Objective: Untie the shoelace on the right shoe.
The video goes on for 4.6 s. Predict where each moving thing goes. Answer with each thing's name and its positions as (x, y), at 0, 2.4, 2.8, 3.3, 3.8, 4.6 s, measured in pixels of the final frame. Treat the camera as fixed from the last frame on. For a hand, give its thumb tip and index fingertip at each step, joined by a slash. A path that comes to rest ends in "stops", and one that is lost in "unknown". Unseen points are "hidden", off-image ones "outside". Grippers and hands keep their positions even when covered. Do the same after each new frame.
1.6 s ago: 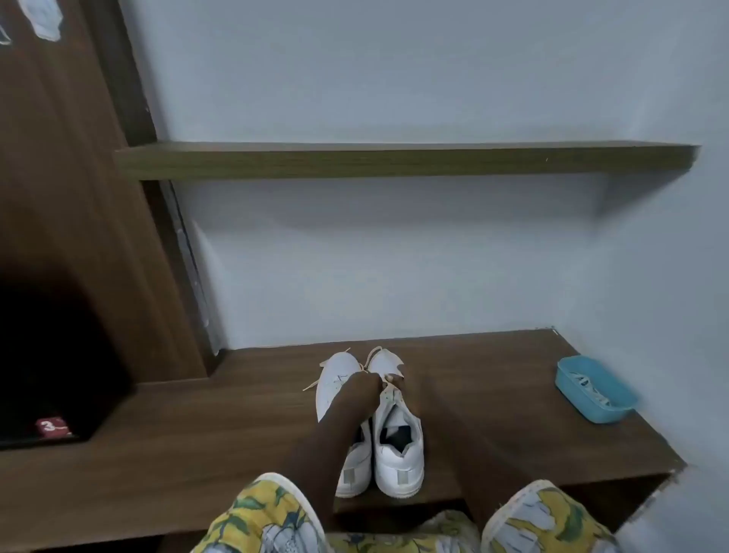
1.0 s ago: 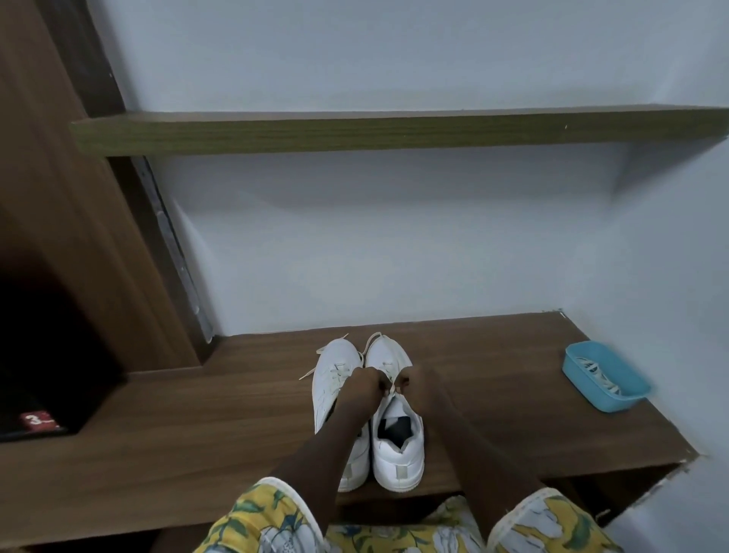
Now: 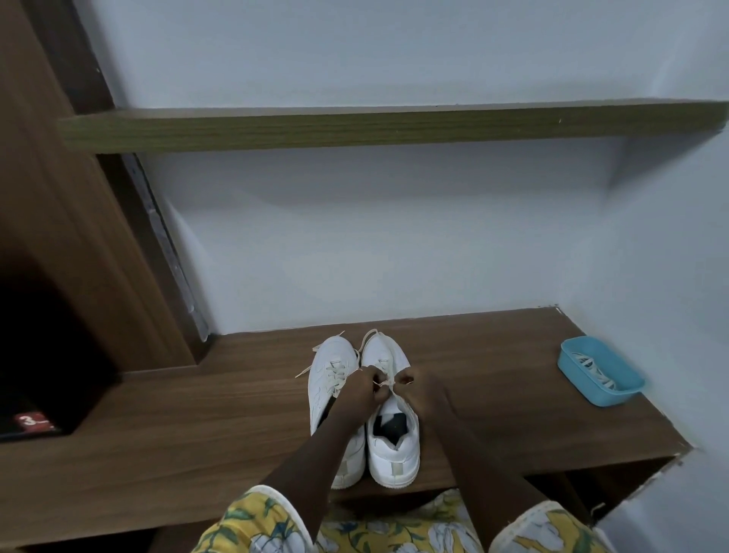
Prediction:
cream shoelace: (387, 381) (386, 350) (396, 321) (399, 284) (421, 294) (391, 374)
left hand: (385, 386)/(384, 383) (381, 326)/(384, 335) (375, 287)/(381, 291) (354, 240)/(358, 246) (361, 169)/(379, 179) (375, 332)/(364, 323)
right hand: (398, 384)/(395, 383) (400, 336)/(390, 329) (412, 295)/(409, 278) (437, 242)/(439, 223) (446, 174)/(443, 160) (420, 318)/(420, 323)

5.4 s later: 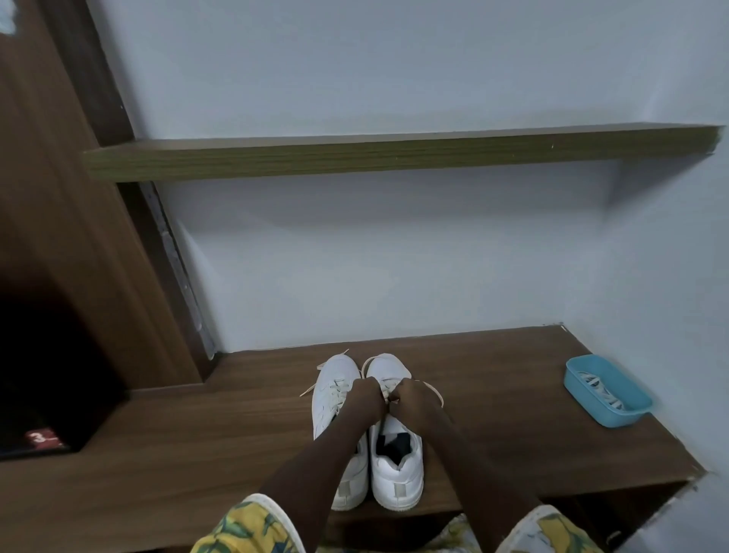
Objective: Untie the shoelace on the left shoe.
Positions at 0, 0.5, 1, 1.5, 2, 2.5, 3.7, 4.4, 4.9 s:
left hand: (377, 401)/(375, 406) (374, 411)/(373, 417) (377, 410)/(376, 418) (381, 405)/(375, 418) (380, 407)/(377, 421) (382, 405)/(378, 415) (380, 407)/(374, 420) (381, 410)/(372, 414) (370, 410)/(373, 412)
right hand: (393, 397)/(393, 398) (384, 413)/(392, 406) (391, 397)/(390, 385) (408, 423)/(408, 404) (389, 398)/(391, 391) (438, 375)/(441, 375) (420, 394)/(419, 384) (420, 388)/(414, 390) (392, 402)/(393, 397)

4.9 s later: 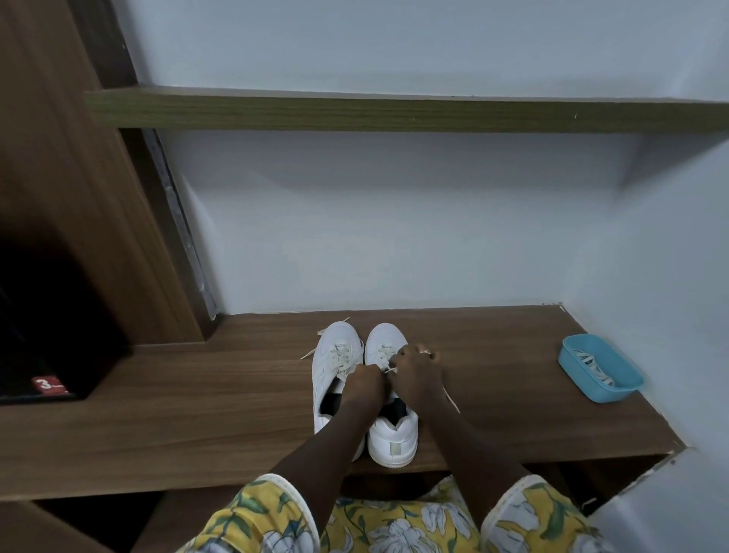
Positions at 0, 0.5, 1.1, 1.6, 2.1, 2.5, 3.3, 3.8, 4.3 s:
cream shoelace: (390, 360) (402, 366) (412, 363) (399, 356) (394, 356) (399, 352) (393, 351) (387, 358) (380, 344)
left hand: (371, 374)/(372, 376) (375, 375)/(370, 373) (385, 371)/(385, 369) (380, 362)/(383, 371) (378, 363)/(381, 351) (392, 361)/(392, 364) (396, 363)/(391, 367) (362, 342)/(362, 348) (395, 360)/(389, 362)
right hand: (392, 368)/(393, 363) (425, 352)/(423, 355) (430, 344)/(425, 349) (400, 374)/(410, 374) (406, 374)/(409, 375) (407, 373)/(410, 376) (407, 374)/(411, 378) (407, 380)/(422, 389) (407, 380)/(412, 390)

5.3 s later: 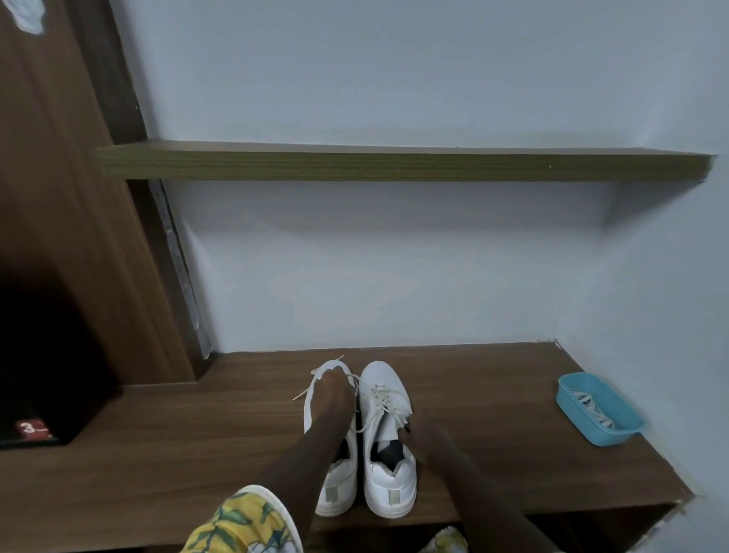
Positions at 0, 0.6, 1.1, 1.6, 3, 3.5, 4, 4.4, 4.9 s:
cream shoelace: (374, 397) (392, 397) (375, 395) (372, 398) (381, 389) (381, 392) (373, 396) (385, 397) (376, 400)
left hand: (347, 385)/(336, 376) (372, 426)/(371, 423) (348, 384)/(341, 384) (327, 384)/(321, 370) (380, 398)/(383, 401) (379, 398)/(386, 395) (344, 378)/(347, 371) (366, 391)/(369, 395) (325, 383)/(324, 383)
right hand: (401, 427)/(411, 436) (402, 425)/(410, 415) (402, 425)/(410, 430) (402, 429)/(416, 436) (402, 410)/(407, 417) (398, 414)/(404, 420) (408, 424)/(399, 418) (405, 422)/(399, 413) (410, 426)/(406, 393)

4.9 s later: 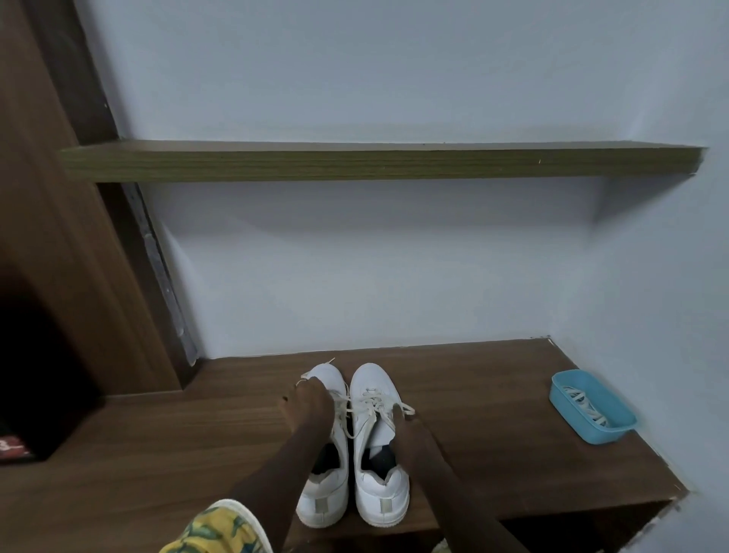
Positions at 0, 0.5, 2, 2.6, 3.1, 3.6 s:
cream shoelace: (367, 405) (384, 403) (371, 403) (367, 403) (363, 403) (371, 401)
left hand: (314, 390)/(313, 389) (361, 398)/(363, 400) (344, 396)/(348, 385) (331, 397)/(340, 396) (311, 396)/(317, 398) (356, 391)/(350, 378)
right hand: (401, 431)/(397, 397) (399, 433)/(396, 421) (402, 431)/(402, 429) (400, 438)/(403, 437) (401, 434)/(406, 444) (387, 413)/(383, 398)

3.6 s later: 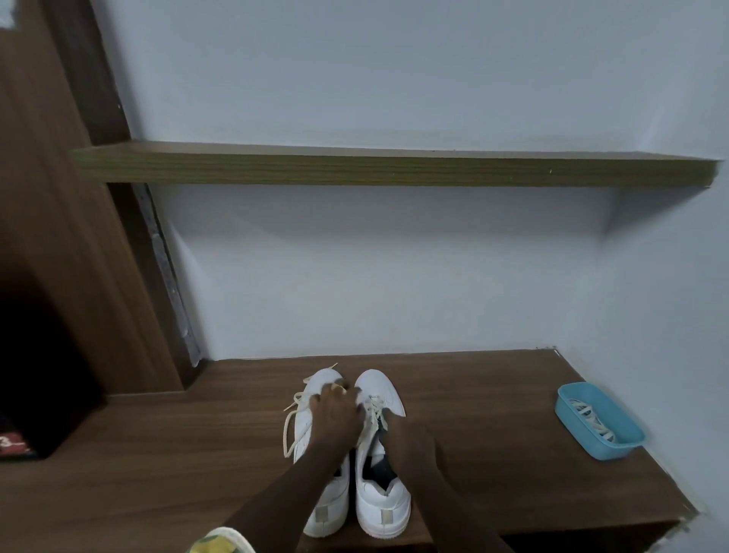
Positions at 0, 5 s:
left hand: (359, 398)/(353, 384) (359, 432)/(356, 419)
right hand: (390, 422)/(385, 405) (375, 416)/(376, 419)

